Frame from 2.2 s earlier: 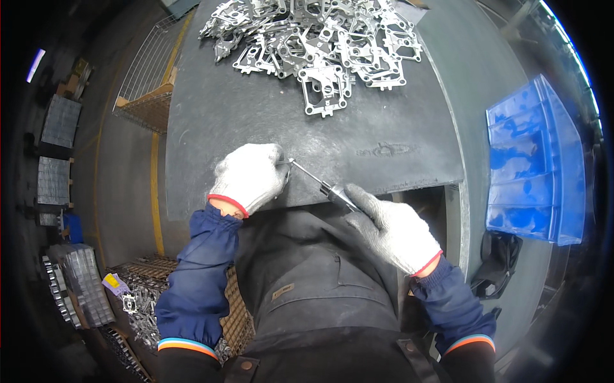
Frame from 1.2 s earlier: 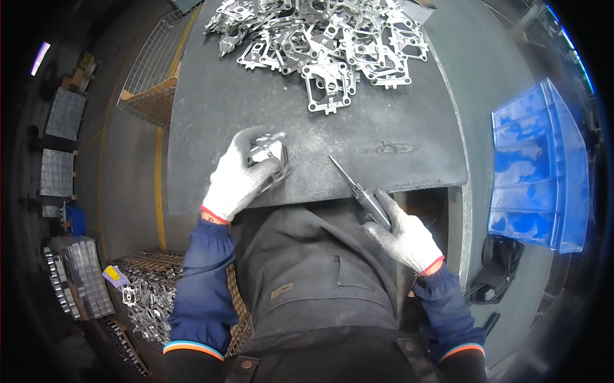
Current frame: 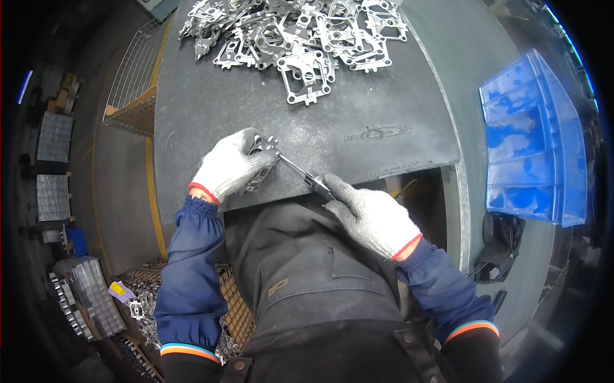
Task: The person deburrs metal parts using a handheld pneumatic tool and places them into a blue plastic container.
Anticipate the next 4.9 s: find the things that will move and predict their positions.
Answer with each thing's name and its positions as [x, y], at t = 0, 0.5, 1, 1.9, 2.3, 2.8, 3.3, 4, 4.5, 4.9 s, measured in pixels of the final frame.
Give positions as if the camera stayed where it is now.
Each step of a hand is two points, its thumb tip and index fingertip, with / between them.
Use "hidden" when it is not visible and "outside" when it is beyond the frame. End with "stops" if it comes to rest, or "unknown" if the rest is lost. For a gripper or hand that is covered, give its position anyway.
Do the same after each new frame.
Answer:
handheld pneumatic deburring tool: [321, 187] [330, 196] [333, 192] [327, 191] [321, 189] [323, 190] [328, 198] [334, 131] [334, 136] [334, 136]
silver cast metal bracket: [261, 161] [256, 159] [243, 184] [253, 165] [253, 165] [254, 166] [255, 172] [251, 151] [299, 157] [306, 158]
left hand: [273, 158]/[266, 153] [261, 163]/[247, 135] [251, 187]/[243, 160] [270, 167]/[268, 139] [269, 167]/[269, 140] [272, 166]/[271, 138] [272, 171]/[270, 140] [228, 169]/[230, 148] [276, 168]/[280, 145] [280, 174]/[284, 148]
right hand: [333, 206]/[330, 178] [339, 221]/[340, 186] [346, 223]/[348, 180] [334, 213]/[337, 178] [329, 210]/[328, 177] [332, 205]/[331, 179] [337, 218]/[340, 188] [349, 163]/[347, 129] [321, 172]/[315, 153] [323, 171]/[316, 159]

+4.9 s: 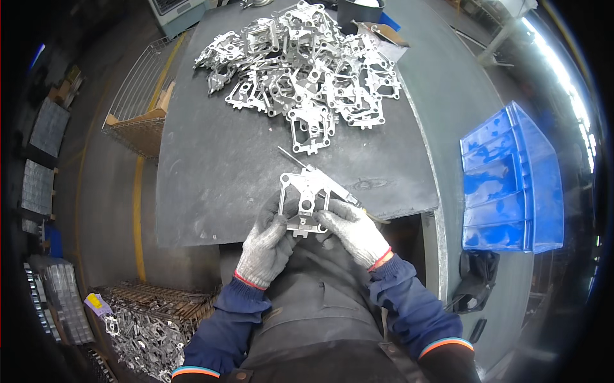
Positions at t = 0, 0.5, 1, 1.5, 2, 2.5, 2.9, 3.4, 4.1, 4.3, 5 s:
handheld pneumatic deburring tool: [331, 186] [331, 186] [331, 186] [329, 178] [347, 212] [326, 234] [320, 232] [316, 239] [311, 233] [316, 238] [320, 249]
silver cast metal bracket: [305, 202] [320, 215] hidden hidden hidden hidden hidden hidden hidden hidden hidden
silver cast metal bracket: [310, 129] [310, 129] [311, 130] [254, 193] [253, 201] [260, 199] [265, 202] stops
left hand: [282, 214]/[284, 191] [300, 215]/[291, 195] [308, 132]/[292, 116] [253, 172]/[248, 163] [250, 189]/[247, 175] [257, 203]/[255, 181] [260, 209]/[259, 182] [253, 209]/[257, 181] [258, 204]/[261, 177] [254, 203]/[258, 177] [248, 208]/[255, 176]
right hand: [320, 214]/[312, 203] [350, 225]/[346, 215] [542, 206]/[546, 201] [336, 215]/[342, 177] [353, 241]/[362, 215] [343, 248]/[345, 223] [334, 250]/[336, 224] [329, 253]/[326, 239] [324, 247]/[322, 224] [328, 251]/[328, 235] [333, 271]/[338, 240]

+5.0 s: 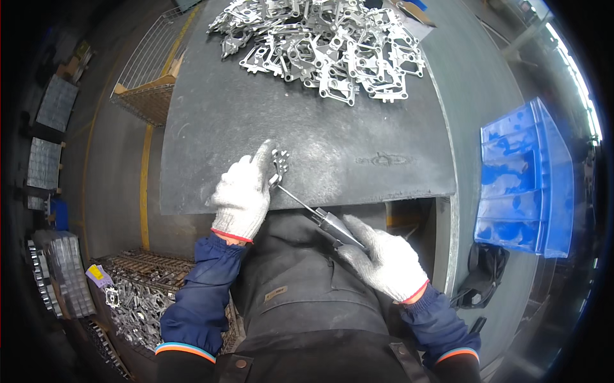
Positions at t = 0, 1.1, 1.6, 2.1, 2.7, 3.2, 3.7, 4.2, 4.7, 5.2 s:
handheld pneumatic deburring tool: [331, 224] [318, 223] [343, 229] [328, 234] [310, 219] [306, 220] [312, 232] [337, 220] [313, 201] [310, 197]
silver cast metal bracket: [277, 167] [279, 167] [250, 175] [249, 163] [274, 152] [272, 152] [222, 185] [252, 155] [251, 169] [248, 170]
left hand: [258, 176]/[267, 142] [259, 177]/[270, 143] [235, 166]/[230, 148] [261, 157]/[238, 137] [286, 162]/[272, 136] [280, 165]/[267, 134] [223, 194]/[202, 154] [254, 168]/[233, 149] [256, 187]/[240, 174] [251, 192]/[241, 183]
right hand: [343, 249]/[351, 216] [333, 246]/[335, 215] [346, 260]/[351, 232] [331, 257]/[339, 219] [313, 239]/[317, 207] [314, 239]/[315, 212] [319, 256]/[323, 218] [336, 240]/[345, 202] [316, 222]/[322, 190] [319, 217]/[318, 189]

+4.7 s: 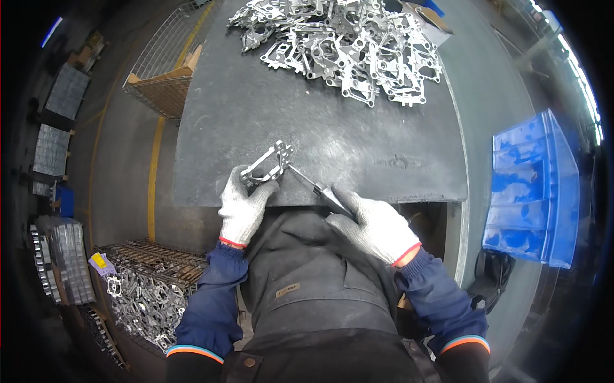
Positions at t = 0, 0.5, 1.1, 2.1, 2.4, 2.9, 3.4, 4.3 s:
handheld pneumatic deburring tool: [331, 199] [328, 194] [343, 217] [327, 211] [328, 210] [327, 214] [363, 199] [366, 152]
silver cast metal bracket: [268, 164] [264, 165] [270, 164] [291, 148] [289, 148] [289, 146] [262, 157] [291, 178]
left hand: [272, 183]/[256, 168] [266, 188]/[256, 178] [260, 169]/[249, 138] [279, 150]/[271, 135] [277, 150]/[269, 136] [277, 148]/[268, 136] [246, 151]/[246, 148] [295, 193]/[316, 186]
right hand: [332, 220]/[339, 189] [335, 215]/[335, 187] [340, 237]/[350, 203] [331, 230]/[335, 205] [336, 228]/[334, 201] [331, 230]/[332, 203] [358, 217]/[371, 185] [329, 218]/[337, 179]

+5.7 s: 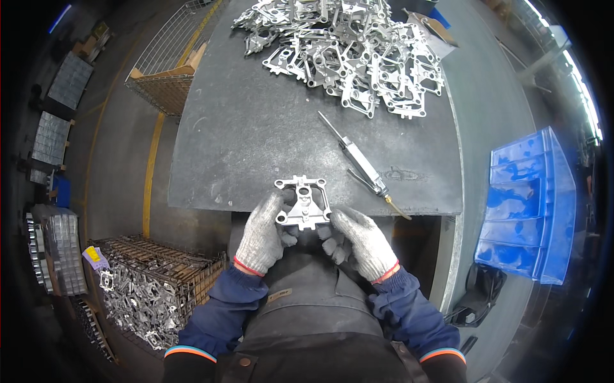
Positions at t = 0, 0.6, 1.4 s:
silver cast metal bracket: [302, 202] [476, 177] hidden
silver cast metal bracket: [359, 98] [359, 98] [341, 102]
left hand: [285, 209]/[294, 195] [332, 199]/[337, 186] [341, 110]/[330, 102]
right hand: [335, 214]/[323, 212] [489, 206]/[479, 208] [367, 206]/[386, 174]

